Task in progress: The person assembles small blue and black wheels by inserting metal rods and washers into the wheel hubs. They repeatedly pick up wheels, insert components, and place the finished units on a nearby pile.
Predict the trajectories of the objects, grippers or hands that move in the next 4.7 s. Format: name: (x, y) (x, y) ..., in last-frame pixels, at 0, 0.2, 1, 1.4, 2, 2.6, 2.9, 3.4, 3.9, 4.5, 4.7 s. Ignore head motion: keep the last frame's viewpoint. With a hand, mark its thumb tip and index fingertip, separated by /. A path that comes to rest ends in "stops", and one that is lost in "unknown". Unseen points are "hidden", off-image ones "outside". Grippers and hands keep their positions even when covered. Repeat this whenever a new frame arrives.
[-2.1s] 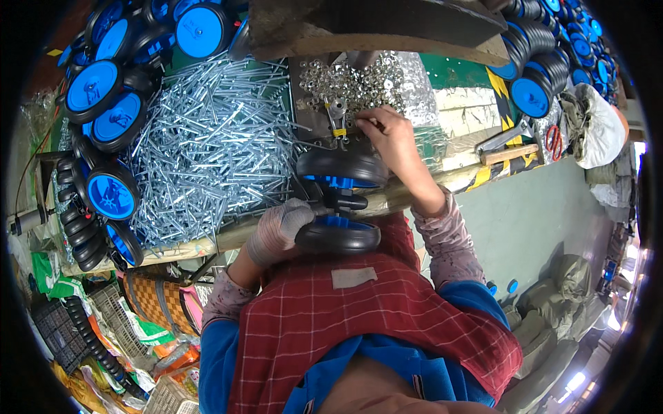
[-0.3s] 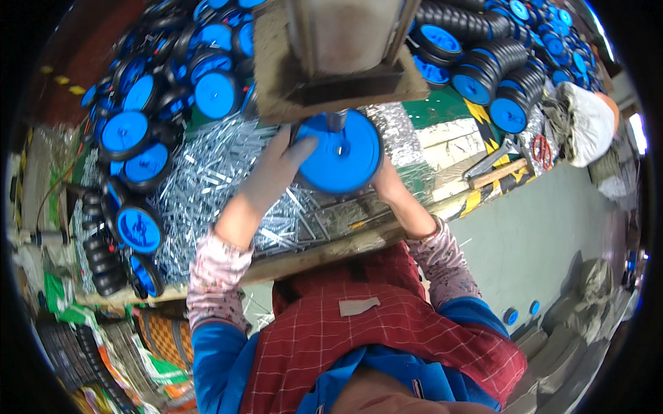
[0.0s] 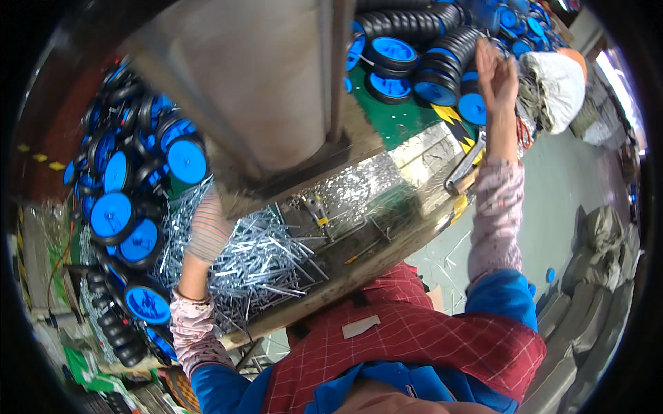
white plastic strap: hidden hidden hidden hidden (422, 191) (425, 230) hidden hidden hidden hidden hidden
blue and black wheel: hidden hidden (421, 191) (421, 191) (415, 188) (422, 189) (422, 205) (384, 211) (358, 211) (342, 240) (338, 239)
blue and black wheel with axle: hidden hidden hidden hidden hidden hidden hidden (224, 145) (276, 242) (339, 303) (339, 300)
blue and black wheel: hidden hidden (415, 146) (397, 138) stops
left hand: (232, 214)/(224, 195) (247, 206)/(244, 187) (384, 233)/(392, 198) (414, 200)/(406, 174) (414, 189)/(391, 168) (424, 188)/(403, 168) (412, 194)/(398, 180) (226, 163)/(231, 147) (265, 260)/(254, 232) (340, 318)/(323, 288) (338, 316)/(322, 288)
right hand: (501, 56)/(484, 49) (365, 78)/(368, 90) (440, 90)/(428, 93) (449, 193)/(450, 193) (424, 192)/(430, 184) (447, 274)/(449, 270) (452, 260)/(467, 232) (400, 214)/(397, 194) (383, 203)/(374, 193) (359, 228)/(350, 215) (356, 225)/(350, 217)

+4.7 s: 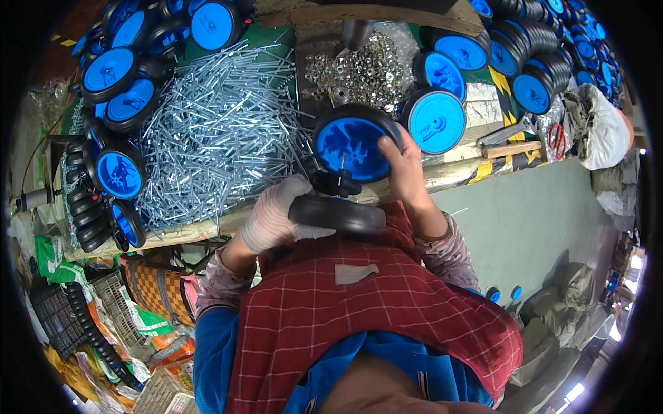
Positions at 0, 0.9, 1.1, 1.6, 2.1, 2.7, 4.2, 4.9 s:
blue and black wheel: (355, 145) (339, 161) (341, 164) (342, 164) (338, 144) (342, 109) (348, 200) (362, 147)
blue and black wheel with axle: (337, 213) (326, 219) (328, 219) (328, 219) (328, 195) (344, 72) (337, 250) (341, 208)
left hand: (329, 232)/(323, 193) (316, 227)/(301, 197) (315, 232)/(304, 197) (316, 232)/(304, 196) (316, 208)/(294, 167) (305, 84)/(324, 58) (303, 187)/(317, 165) (324, 268)/(324, 189)
right hand: (381, 137)/(376, 127) (362, 108)/(360, 100) (365, 103)/(366, 96) (356, 94)/(354, 94) (369, 143)/(368, 129) (369, 87)/(357, 83) (366, 195)/(365, 140) (388, 188)/(368, 158)

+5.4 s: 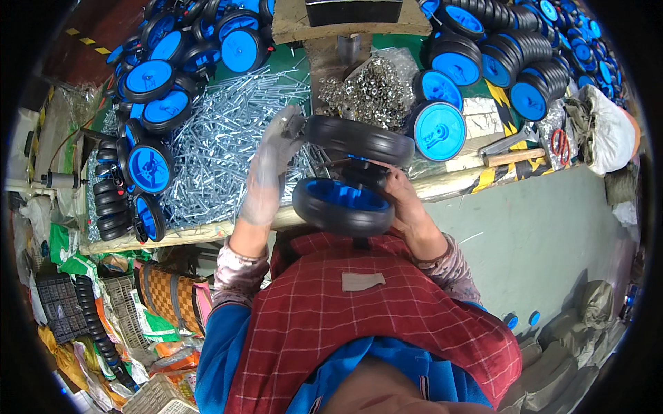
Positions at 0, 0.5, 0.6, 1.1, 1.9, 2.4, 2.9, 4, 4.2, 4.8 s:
blue and black wheel: (358, 141) (440, 116) (553, 25) hidden hidden hidden hidden hidden hidden hidden
blue and black wheel with axle: (343, 206) (452, 160) (559, 46) hidden hidden hidden hidden hidden hidden hidden
light blue and black wheel: (438, 131) (438, 131) (438, 131) (438, 131) (438, 131) (438, 131) (432, 131) (343, 168) (344, 170) (347, 171)
blue and black wheel with axle: (241, 51) (241, 51) (241, 51) (241, 51) (241, 51) (246, 56) (273, 101) (338, 230) stops
left hand: (271, 144)/(289, 110) (302, 172)/(314, 161) (278, 144)/(286, 127) (256, 16)/outside (251, 22)/(246, 0) (235, 56)/(233, 27) (251, 122)/(256, 100) (323, 228)/(312, 207) (326, 228)/(311, 205) (326, 236)/(315, 205)
right hand: (392, 176)/(359, 164) (467, 134)/(459, 126) (579, 76)/(572, 70) (543, 35)/(542, 20) unknown

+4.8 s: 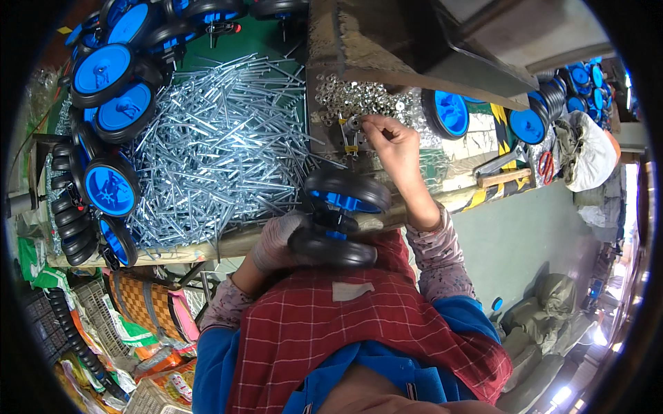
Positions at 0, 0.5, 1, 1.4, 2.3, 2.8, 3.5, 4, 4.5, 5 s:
light blue and black wheel: (347, 191) (358, 144) (363, 144) hidden hidden hidden hidden hidden hidden hidden
blue and black wheel with axle: (334, 248) (357, 101) (361, 103) hidden hidden hidden hidden hidden hidden hidden
blue and black wheel: (448, 112) (448, 112) (448, 112) (448, 112) (404, 174) (376, 196) (348, 187) (357, 142) (359, 140) (384, 121)
blue and black wheel with axle: (278, 8) (278, 8) (278, 8) (278, 8) (375, 260) (354, 252) (336, 246) (339, 184) (359, 100) (358, 175)
left hand: (321, 260)/(310, 227) (344, 90)/(332, 81) (328, 105)/(331, 72) (272, 7)/outside (341, 263)/(355, 237) (341, 260)/(333, 231) (322, 254)/(314, 225) (331, 193)/(307, 152) (343, 94)/(342, 75) (324, 194)/(325, 150)
right hand: (369, 125)/(366, 121) (378, 117)/(367, 114) (378, 118)/(367, 112) (570, 119)/(558, 101) (422, 159)/(419, 157) (388, 203)/(390, 175) (367, 122)/(363, 115) (388, 156)/(382, 144) (383, 112)/(366, 111) (403, 145)/(411, 125)

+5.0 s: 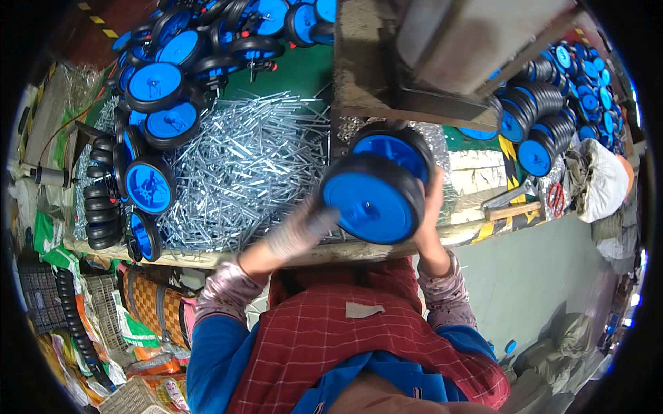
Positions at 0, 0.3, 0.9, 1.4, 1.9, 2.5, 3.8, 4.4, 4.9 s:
blue and black wheel: (392, 152) (363, 180) (381, 197) (402, 184) hidden hidden hidden hidden hidden
blue and black wheel with axle: (371, 201) (354, 240) (356, 255) (366, 241) hidden hidden hidden hidden hidden
blue and black wheel with axle: (256, 48) (256, 48) (256, 48) (256, 48) (256, 48) (299, 85) (378, 281) (342, 267) (344, 268)
blue and black wheel: (480, 130) (480, 130) (480, 130) (480, 130) hidden hidden (401, 220) (353, 210) (357, 214)
left hand: (341, 214)/(345, 178) (323, 239)/(329, 215) (333, 256)/(334, 226) (329, 208)/(345, 195) (282, 84)/(278, 64) (290, 107)/(300, 81) (364, 292)/(362, 263) (323, 276)/(325, 251) (328, 276)/(330, 247)
right hand: (413, 178)/(421, 161) (385, 192)/(400, 166) (395, 229)/(371, 202) (407, 225)/(371, 203) (610, 155)/(609, 146) (488, 130)/(501, 115) (409, 210)/(420, 194) (400, 195)/(401, 191) (379, 156)/(378, 155)

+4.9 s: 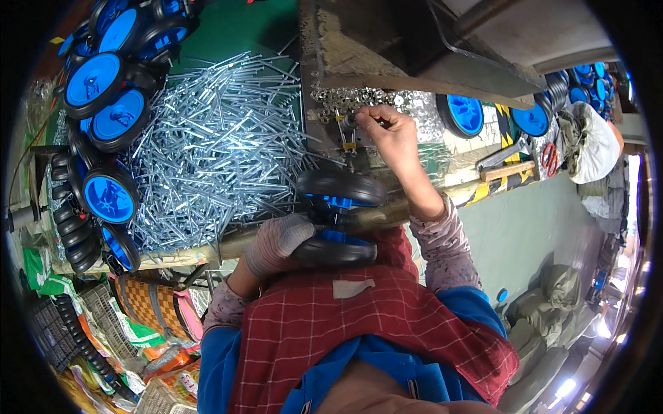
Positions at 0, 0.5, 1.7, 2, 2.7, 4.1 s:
blue and black wheel with axle: (334, 250) (341, 206) (341, 258) (343, 264) hidden hidden
blue and black wheel: (341, 188) (350, 151) (345, 199) (347, 203) hidden hidden
blue and black wheel: (462, 114) (462, 114) (462, 114) (462, 114) (462, 114) (332, 173)
blue and black wheel with axle: (110, 197) (110, 197) (110, 197) (110, 197) (110, 197) (337, 272)
left hand: (316, 258)/(314, 228) (331, 210)/(313, 170) (309, 220)/(311, 193) (311, 230)/(317, 199) (93, 219)/(79, 213) (311, 289)/(301, 264)
right hand: (361, 116)/(359, 114) (382, 148)/(376, 134) (379, 209)/(376, 197) (377, 213)/(379, 200) (568, 95)/(567, 89) (356, 159)/(362, 144)

